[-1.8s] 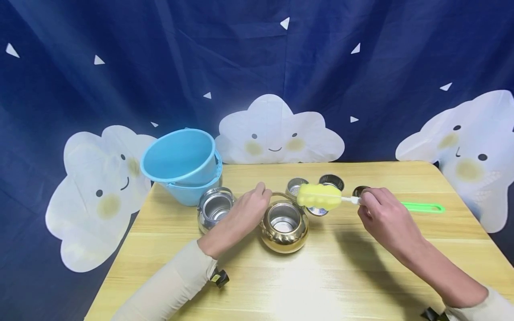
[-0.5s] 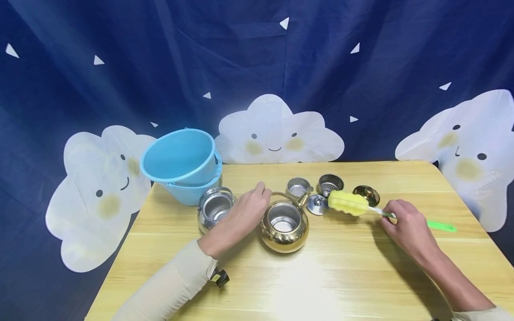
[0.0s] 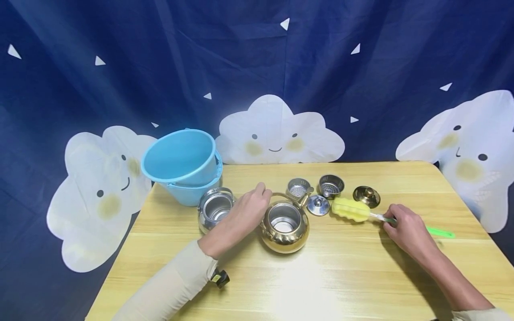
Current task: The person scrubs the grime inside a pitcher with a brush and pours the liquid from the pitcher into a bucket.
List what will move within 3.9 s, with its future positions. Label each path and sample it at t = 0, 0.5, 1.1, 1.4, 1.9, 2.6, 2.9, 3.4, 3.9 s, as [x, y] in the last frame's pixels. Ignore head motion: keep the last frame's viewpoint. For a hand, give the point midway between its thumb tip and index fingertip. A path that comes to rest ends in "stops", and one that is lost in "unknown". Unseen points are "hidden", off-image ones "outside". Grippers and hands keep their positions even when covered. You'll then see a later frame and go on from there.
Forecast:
yellow sponge brush with green handle: [379, 217] [379, 219] [378, 222] [378, 224] [376, 224] [348, 213] stops
right hand: [387, 222] [383, 224] [378, 227] [377, 228] [375, 224] [348, 209] [335, 204] [319, 198] [309, 195]

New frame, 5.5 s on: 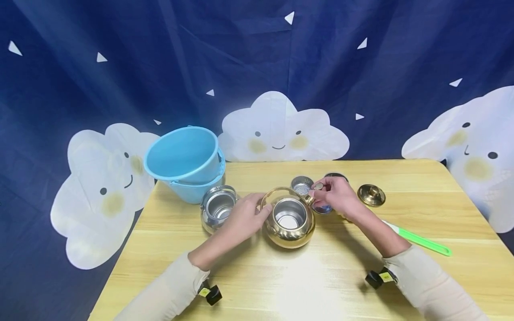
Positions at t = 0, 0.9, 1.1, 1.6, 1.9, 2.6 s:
gold metal teapot: [289, 220] [284, 203] [280, 199] [263, 183] [252, 173] hidden
left hand: [268, 199] [264, 195] [259, 193] [240, 181] [228, 170] unknown
right hand: [310, 192] [306, 173] [303, 167] [288, 152] [278, 140] unknown

